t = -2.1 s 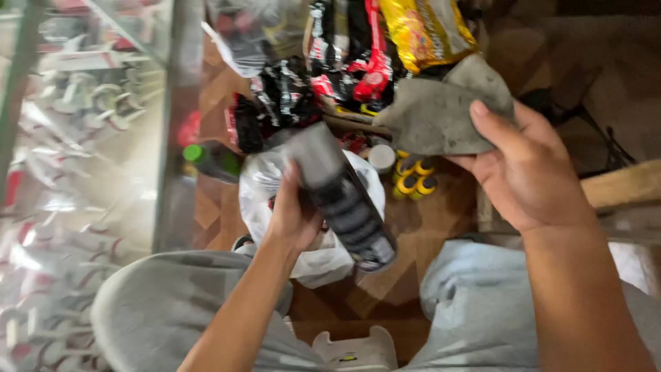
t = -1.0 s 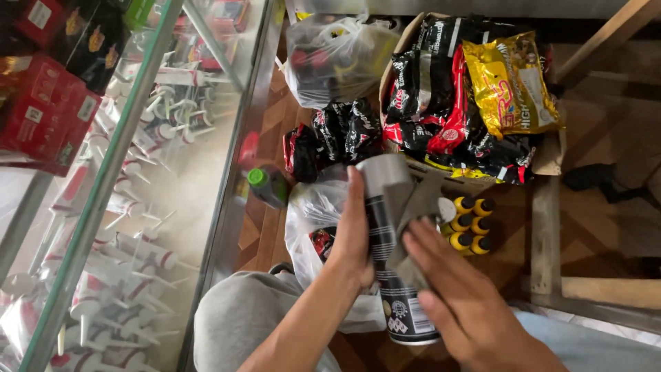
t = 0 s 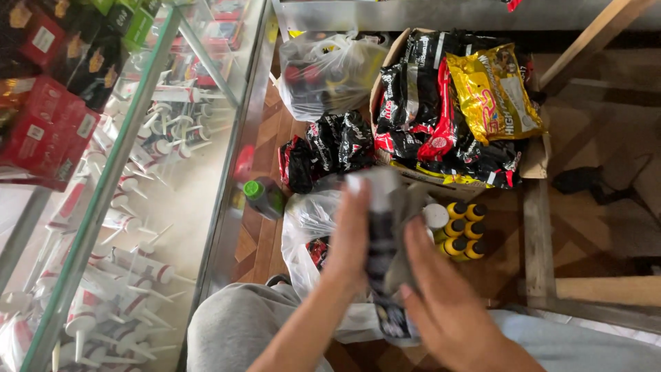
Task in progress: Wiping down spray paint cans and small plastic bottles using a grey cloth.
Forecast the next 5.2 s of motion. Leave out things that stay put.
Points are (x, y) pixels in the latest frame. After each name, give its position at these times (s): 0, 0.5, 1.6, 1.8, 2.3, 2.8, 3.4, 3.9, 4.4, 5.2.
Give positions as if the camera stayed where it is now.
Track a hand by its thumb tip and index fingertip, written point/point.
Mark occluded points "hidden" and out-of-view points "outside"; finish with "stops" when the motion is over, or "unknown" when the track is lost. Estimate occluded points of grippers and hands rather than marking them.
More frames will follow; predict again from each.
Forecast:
black spray paint can with grey cap: (388, 258) (347, 224) (352, 227) (351, 229) (399, 294) (337, 226) (390, 297) (373, 261) (322, 228) (399, 298)
grey cloth: (407, 238) (380, 246) (376, 245) (369, 242) (417, 213) (361, 247) (395, 206) (378, 215) (355, 252) (412, 193)
left hand: (358, 184)/(382, 186) (305, 163)/(346, 166) (306, 167)/(349, 170) (305, 170)/(347, 174) (379, 206)/(412, 208) (281, 169)/(337, 174) (353, 198)/(400, 210) (338, 188)/(390, 199) (269, 172)/(320, 175) (381, 216)/(411, 229)
right hand: (405, 289)/(414, 228) (378, 312)/(384, 252) (379, 309)/(378, 258) (374, 311)/(371, 260) (405, 257)/(421, 200) (379, 326)/(359, 282) (395, 287)/(388, 229) (401, 284)/(390, 235) (389, 329)/(363, 279) (409, 253)/(414, 201)

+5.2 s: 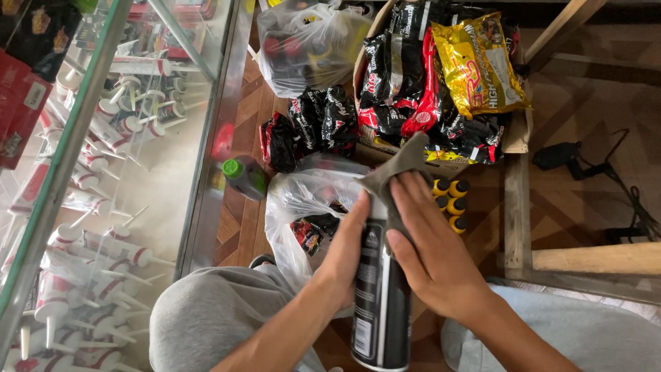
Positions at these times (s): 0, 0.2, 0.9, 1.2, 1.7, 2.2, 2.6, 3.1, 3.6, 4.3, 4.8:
black spray paint can with grey cap: (383, 281) (384, 281) (306, 208) (353, 246) (385, 274) (321, 204) (345, 226) (384, 268) (329, 211) (381, 256) (391, 273)
grey cloth: (397, 174) (399, 181) (337, 231) (362, 207) (408, 178) (343, 219) (354, 211) (409, 179) (362, 226) (395, 172) (404, 166)
left hand: (365, 198)/(395, 212) (383, 202)/(388, 188) (258, 147)/(307, 156) (321, 175)/(341, 167) (375, 195)/(396, 194) (272, 147)/(314, 143) (299, 161)/(342, 162) (375, 193)/(382, 204) (285, 150)/(332, 160) (354, 184)/(381, 190) (382, 201)/(399, 191)
right hand: (393, 235)/(398, 182) (397, 235)/(404, 180) (365, 312)/(345, 257) (365, 290)/(361, 226) (400, 229)/(415, 174) (362, 300)/(353, 241) (365, 309)/(355, 238) (392, 246)/(407, 184) (377, 289)/(376, 225) (395, 246)/(393, 188) (404, 224)/(419, 168)

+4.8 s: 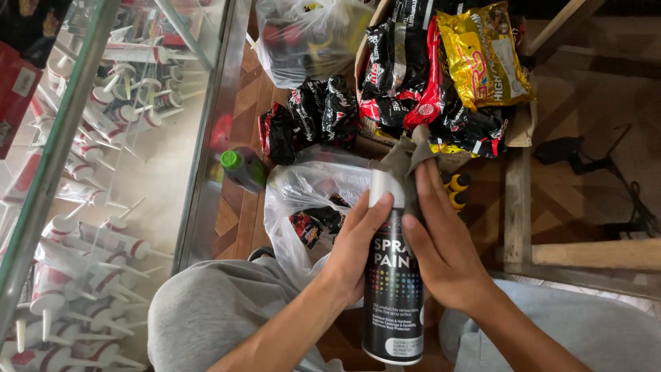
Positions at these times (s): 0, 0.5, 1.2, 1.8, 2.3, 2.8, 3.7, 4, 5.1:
black spray paint can with grey cap: (393, 269) (316, 196) (385, 269) (328, 201) (359, 241) (384, 269) (353, 225) (380, 251) (389, 260)
grey cloth: (408, 160) (347, 222) (424, 158) (351, 221) (363, 202) (406, 167) (361, 201) (410, 172) (409, 169)
left hand: (385, 196)/(402, 186) (269, 142)/(313, 146) (370, 185)/(403, 196) (293, 149)/(335, 155) (321, 172)/(372, 175) (374, 198)/(398, 186) (320, 172)/(344, 156) (377, 197)/(379, 172) (423, 237)/(404, 193)
right hand: (407, 219)/(423, 163) (373, 297)/(363, 243) (410, 234)/(426, 169) (376, 303)/(361, 251) (386, 290)/(366, 238) (404, 244)/(422, 174) (381, 291)/(373, 212) (407, 255)/(416, 177) (443, 210)/(435, 177)

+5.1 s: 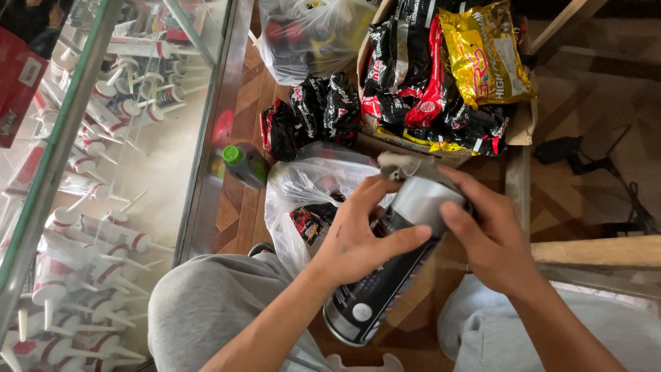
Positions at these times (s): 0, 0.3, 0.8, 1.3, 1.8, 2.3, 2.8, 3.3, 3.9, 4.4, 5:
black spray paint can with grey cap: (390, 258) (385, 245) (389, 221) (393, 219) (372, 216) (308, 177) (316, 185) (378, 208) (413, 194) (481, 258) (438, 256)
grey cloth: (411, 167) (427, 175) (430, 169) (427, 168) (425, 184) (381, 250) (392, 271) (415, 281) (510, 198) (632, 182) outside
left hand: (425, 236)/(406, 191) (422, 223)/(388, 170) (423, 239)/(397, 170) (421, 237)/(397, 167) (393, 190)/(356, 140) (322, 175)/(249, 132) (347, 206)/(267, 130) (421, 240)/(346, 161) (423, 221)/(376, 155) (469, 283)/(474, 235) (425, 272)/(438, 242)
right hand: (446, 208)/(437, 175) (447, 200)/(449, 172) (436, 201)/(438, 168) (431, 209)/(436, 164) (413, 229)/(414, 208) (397, 234)/(373, 218) (403, 230)/(377, 233) (398, 242)/(386, 227) (542, 181)/(525, 187) outside outside

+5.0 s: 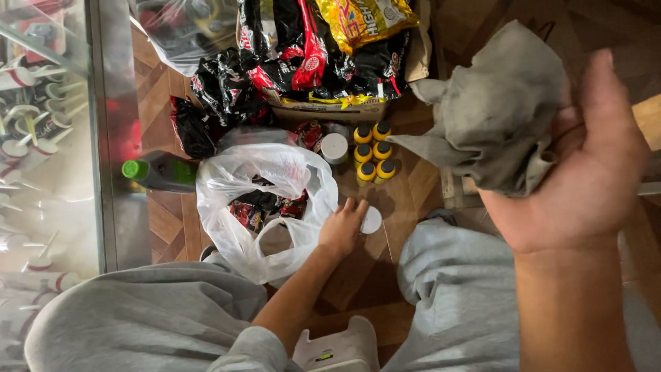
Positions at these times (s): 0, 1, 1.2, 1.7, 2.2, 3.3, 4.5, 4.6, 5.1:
black spray paint can with grey cap: (334, 148) (336, 145) (338, 146) (284, 103) (172, 169) (197, 160) (190, 158) (176, 154) (277, 207)
grey cloth: (494, 112) (447, 116) (439, 120) (396, 105) (278, 184) (202, 168) (192, 209) (192, 210) (235, 90)
left hand: (361, 237)/(365, 205) (343, 161)/(328, 124) (344, 159)/(331, 128) (281, 107)/(252, 40) (55, 60)/(132, 47) (170, 162)/(220, 149) (158, 152)/(211, 148) (146, 155)/(197, 145) (248, 185)/(275, 150)
right hand: (615, 68)/(530, 68) (550, 60)/(494, 81) (527, 60)/(460, 59) (456, 46)/(403, 49) (274, 141)/(247, 145) (225, 265)/(204, 196) (222, 336)/(205, 229) (224, 338)/(204, 234) (236, 194)/(253, 91)

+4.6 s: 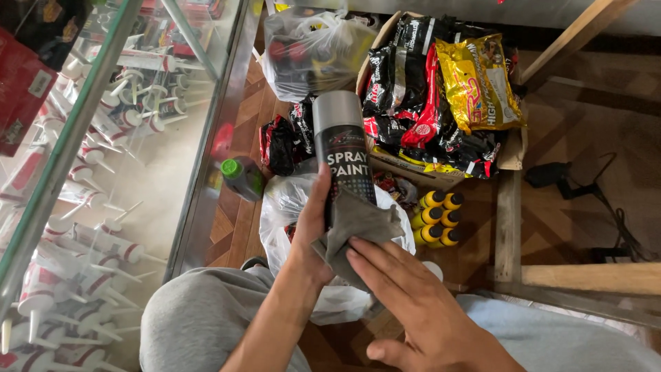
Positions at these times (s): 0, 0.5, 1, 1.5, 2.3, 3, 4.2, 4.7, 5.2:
black spray paint can with grey cap: (346, 178) (417, 249) (384, 206) (381, 207) (369, 203) (386, 228) (382, 221) (392, 225) (332, 175)
grey cloth: (357, 229) (471, 161) (397, 198) (381, 210) (384, 212) (411, 188) (404, 201) (429, 180) (358, 236)
left hand: (319, 170)/(357, 175) (402, 223)/(413, 199) (353, 181)/(401, 205) (346, 185)/(391, 201) (336, 173)/(384, 183) (356, 196)/(395, 219) (353, 191)/(377, 183) (364, 199)/(404, 218) (306, 162)/(325, 155)
right hand: (367, 350)/(356, 252) (454, 238)/(465, 161) (380, 303)/(396, 212) (384, 303)/(386, 221) (370, 323)/(389, 230) (398, 276)/(410, 195) (395, 290)/(401, 215) (419, 250)/(438, 183) (355, 351)/(369, 257)

